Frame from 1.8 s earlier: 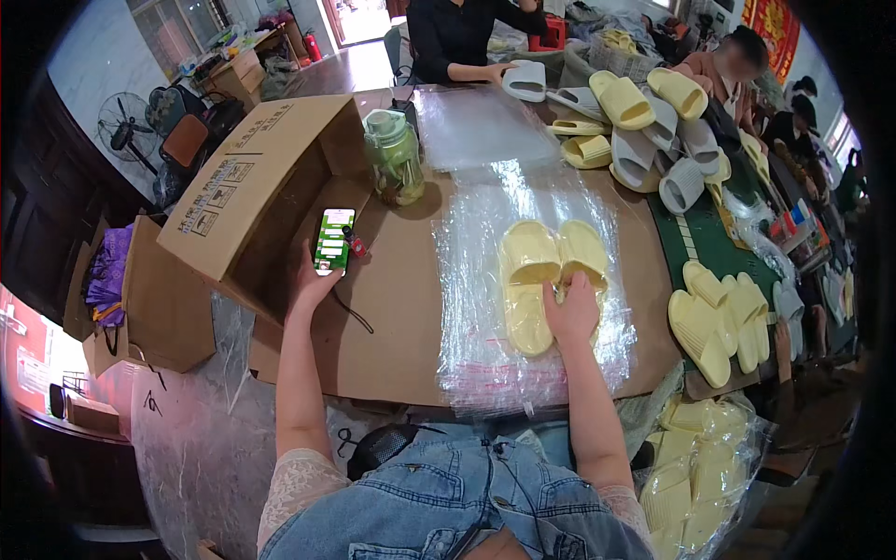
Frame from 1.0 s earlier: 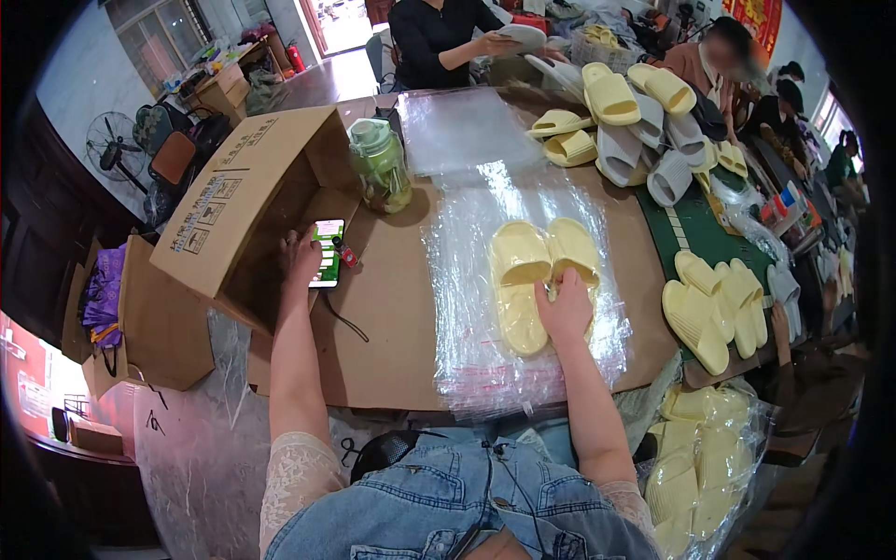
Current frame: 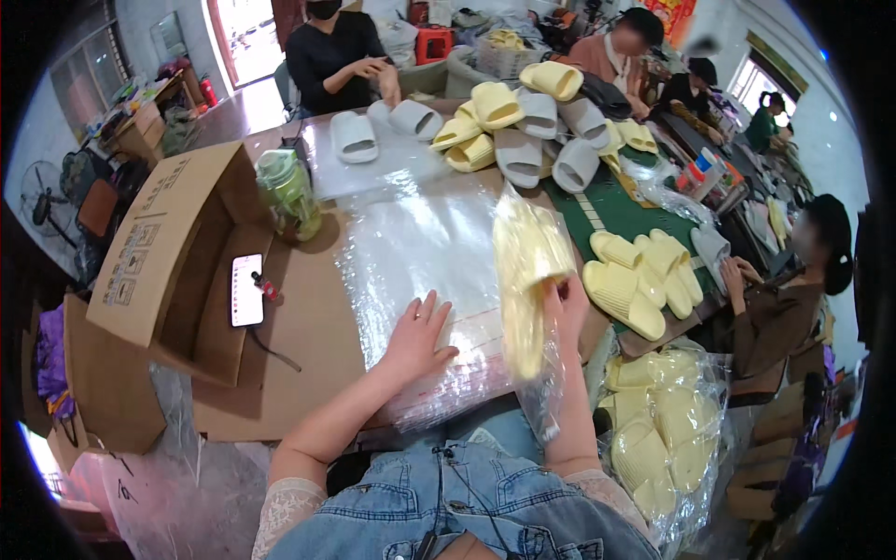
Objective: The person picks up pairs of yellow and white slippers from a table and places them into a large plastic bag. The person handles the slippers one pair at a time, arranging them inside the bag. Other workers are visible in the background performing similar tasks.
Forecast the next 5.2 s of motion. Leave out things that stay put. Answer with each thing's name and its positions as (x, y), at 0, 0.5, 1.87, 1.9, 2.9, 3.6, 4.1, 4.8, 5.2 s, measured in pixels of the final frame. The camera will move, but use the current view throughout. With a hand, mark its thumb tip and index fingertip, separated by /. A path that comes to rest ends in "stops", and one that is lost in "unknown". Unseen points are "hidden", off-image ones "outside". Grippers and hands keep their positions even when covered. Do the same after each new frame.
plastic-wrapped pair of yellow slippers: (531, 283) (609, 370) (498, 391) (495, 396) (483, 332) (466, 282) (470, 282) (481, 281) (583, 299)
clear plastic bag: (427, 287) (444, 296) (442, 298) (441, 298) (443, 300) (459, 286) (456, 294) (466, 295) (582, 311)
left hand: (453, 347)/(446, 305) (454, 343)/(452, 336) (449, 312)/(451, 305) (451, 313)/(454, 305) (483, 356)/(499, 339) (451, 385)/(461, 351) (422, 309)/(418, 272) (415, 300)/(394, 266) (425, 318)/(417, 290)
right hand: (548, 285)/(555, 283) (615, 365)/(610, 347) (522, 395)/(531, 384) (518, 398)/(528, 388) (495, 346)/(509, 339) (460, 330)/(474, 297) (455, 284)/(468, 285) (476, 274)/(479, 277) (588, 307)/(598, 304)

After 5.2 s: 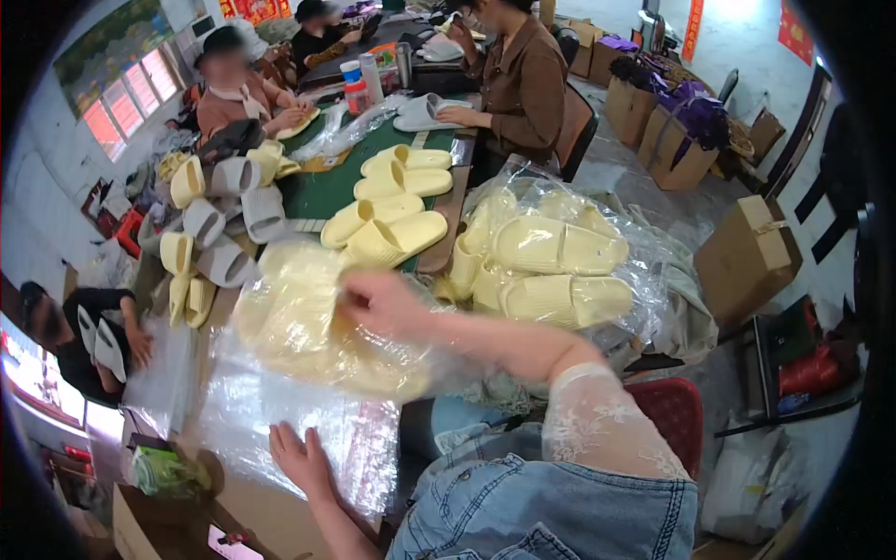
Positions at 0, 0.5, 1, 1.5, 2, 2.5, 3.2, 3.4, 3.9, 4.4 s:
plastic-wrapped pair of yellow slippers: (322, 322) (539, 266) (516, 271) stops
pair of yellow slippers: (384, 230) (384, 230) (384, 230) (384, 230) (381, 234) (377, 263) (358, 346) (381, 366) (388, 369) (368, 428)
clear plastic bag: (336, 326) (553, 268) (535, 272) stops
clear plastic bag: (297, 423) (297, 423) (297, 423) (297, 423) (297, 423) (297, 423) (297, 423) (282, 413) (283, 416) (276, 421)
left hand: (310, 434)/(284, 425) (314, 434)/(288, 422) (310, 442)/(284, 430) (314, 440)/(288, 428) (314, 438)/(289, 428) (315, 435)/(292, 426) (347, 431)/(315, 413) (339, 431)/(317, 416) (328, 435)/(319, 420) (299, 418)/(291, 405)
right hand: (348, 306)/(353, 295) (551, 253)/(552, 244) (522, 267)/(517, 261) (494, 247)/(494, 228) (398, 229)/(391, 218) (373, 256)/(378, 249) (363, 321)/(352, 321) (385, 356)/(374, 355) (387, 364)/(370, 356) (395, 400)/(389, 396)

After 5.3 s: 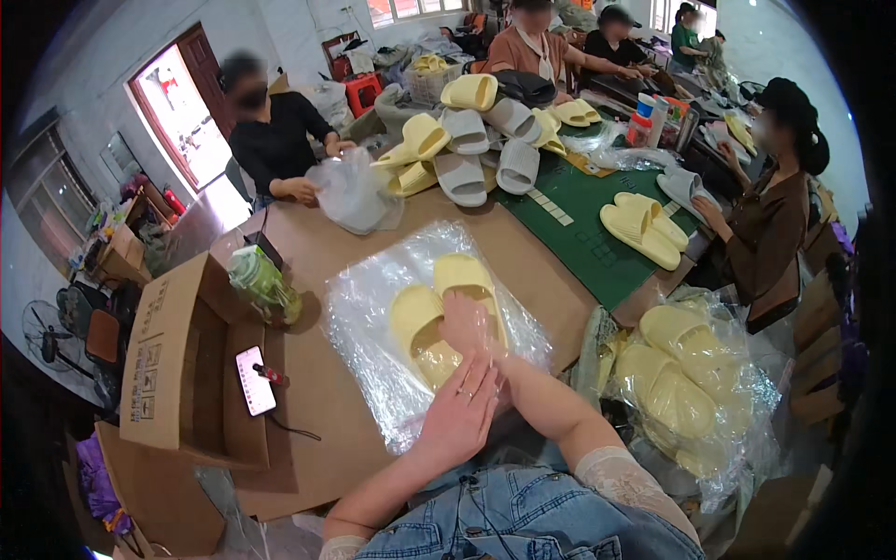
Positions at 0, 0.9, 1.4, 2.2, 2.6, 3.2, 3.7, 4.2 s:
pair of yellow slippers: (447, 319) (451, 327) (450, 329) (440, 321) (434, 321) (597, 332) (702, 370) (654, 422)
clear plastic bag: (431, 329) (446, 336) (445, 342) (434, 335) (426, 333) (601, 339) (717, 387) (670, 430)
left hand: (493, 401)/(494, 368) (457, 490)/(468, 437) (441, 556)/(473, 533) (419, 354)/(397, 326) (415, 351)/(383, 323) (387, 351)/(373, 330) (556, 461)/(584, 430) (577, 453)/(598, 449)
right hand: (444, 316)/(449, 306) (432, 321)/(445, 306) (521, 457)/(499, 434) (444, 322)/(462, 307) (444, 309)/(450, 300) (597, 341)/(606, 327) (687, 397)/(691, 380) (629, 444)/(630, 440)

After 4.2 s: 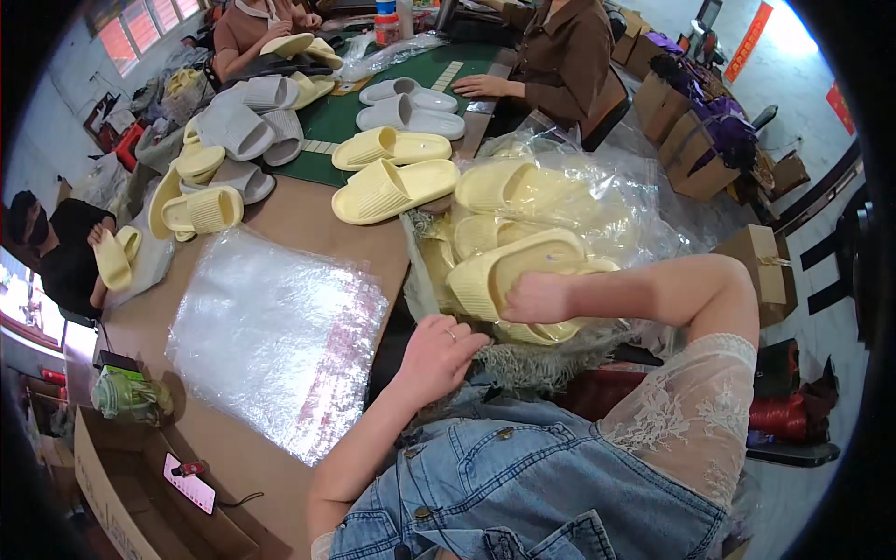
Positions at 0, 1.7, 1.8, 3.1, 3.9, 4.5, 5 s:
pair of yellow slippers: (528, 284) hidden hidden (477, 275) stops
pair of yellow slippers: (393, 172) (268, 232) (259, 245) (377, 301) (376, 311) (378, 323) (353, 347)
left hand: (467, 359)/(484, 344) (303, 369)/(274, 348) (303, 368)/(274, 349) (312, 370)/(279, 344) (322, 377)/(296, 357) (287, 353)/(287, 350) (288, 346)/(283, 333)
right hand: (521, 316)/(519, 312) (278, 211)/(289, 202) (268, 223)/(280, 213) (373, 294)/(358, 276) (383, 317)/(369, 294) (377, 325)/(362, 302) (380, 334)/(379, 315)

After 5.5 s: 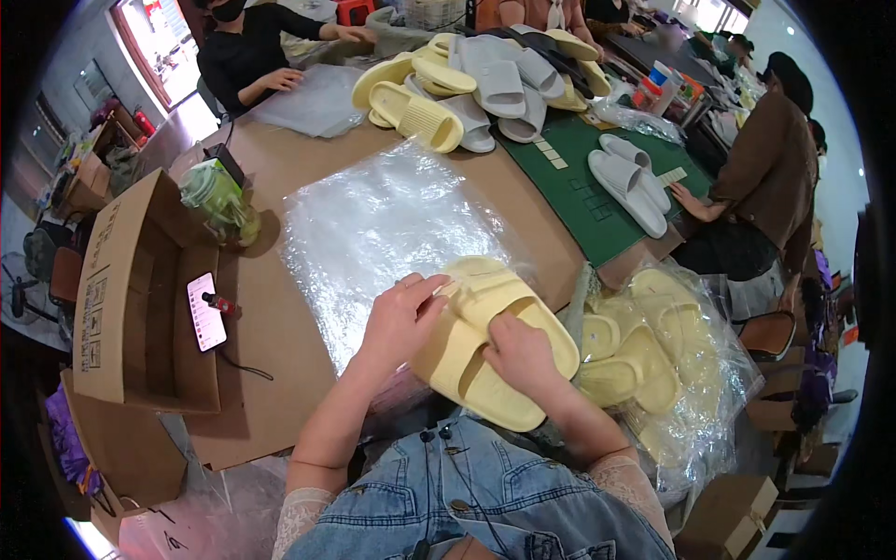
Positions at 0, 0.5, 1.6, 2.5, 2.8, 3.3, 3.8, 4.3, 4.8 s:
pair of yellow slippers: (490, 340) (460, 310) (415, 252) (422, 254) (421, 255) (420, 255) (421, 255) (647, 259) (699, 398)
clear plastic bag: (399, 259) (411, 271) (408, 272) (411, 265) (409, 267) (411, 267) (409, 266) (647, 270) (695, 412)
left hand: (442, 303)/(444, 282) (481, 332)/(488, 314) (392, 280)/(380, 242) (357, 263)/(351, 242) (359, 267)/(354, 244) (359, 267)/(353, 246) (356, 266)/(351, 245) (367, 270)/(357, 250) unknown
right hand: (485, 351)/(495, 336) (465, 314)/(478, 305) (461, 272)/(469, 270) (410, 249)/(418, 243) (412, 246)/(421, 247) (413, 248)/(423, 248) (416, 249)/(425, 247) (665, 263)/(671, 261) (707, 401)/(702, 408)

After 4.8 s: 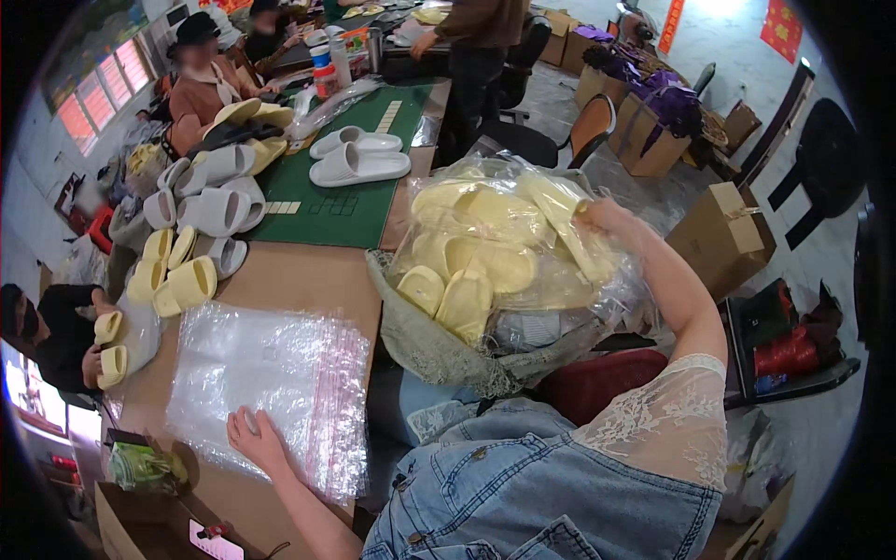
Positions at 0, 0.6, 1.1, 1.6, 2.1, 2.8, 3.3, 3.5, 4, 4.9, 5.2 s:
pair of white slippers: (358, 155) (358, 155) (358, 155) (358, 155) (358, 159) (345, 211) (296, 240) (340, 322) (348, 396) (320, 385) (309, 391)
clear plastic bag: (574, 235) (563, 223) (561, 223) hidden hidden hidden hidden hidden hidden hidden hidden
clear plastic bag: (270, 392) (270, 392) (270, 392) (270, 392) (270, 392) (270, 392) (270, 392) (270, 391) (265, 396) (256, 403) (255, 405)
right hand: (575, 218)/(579, 225) (563, 204)/(571, 207) (570, 210)/(573, 208) (494, 111)/(497, 111) (371, 160)/(371, 157) (339, 202)/(349, 194) (282, 216)/(271, 217) (316, 301)/(306, 302) (359, 374)/(347, 366) (332, 382)/(330, 369) (315, 396)/(319, 378)

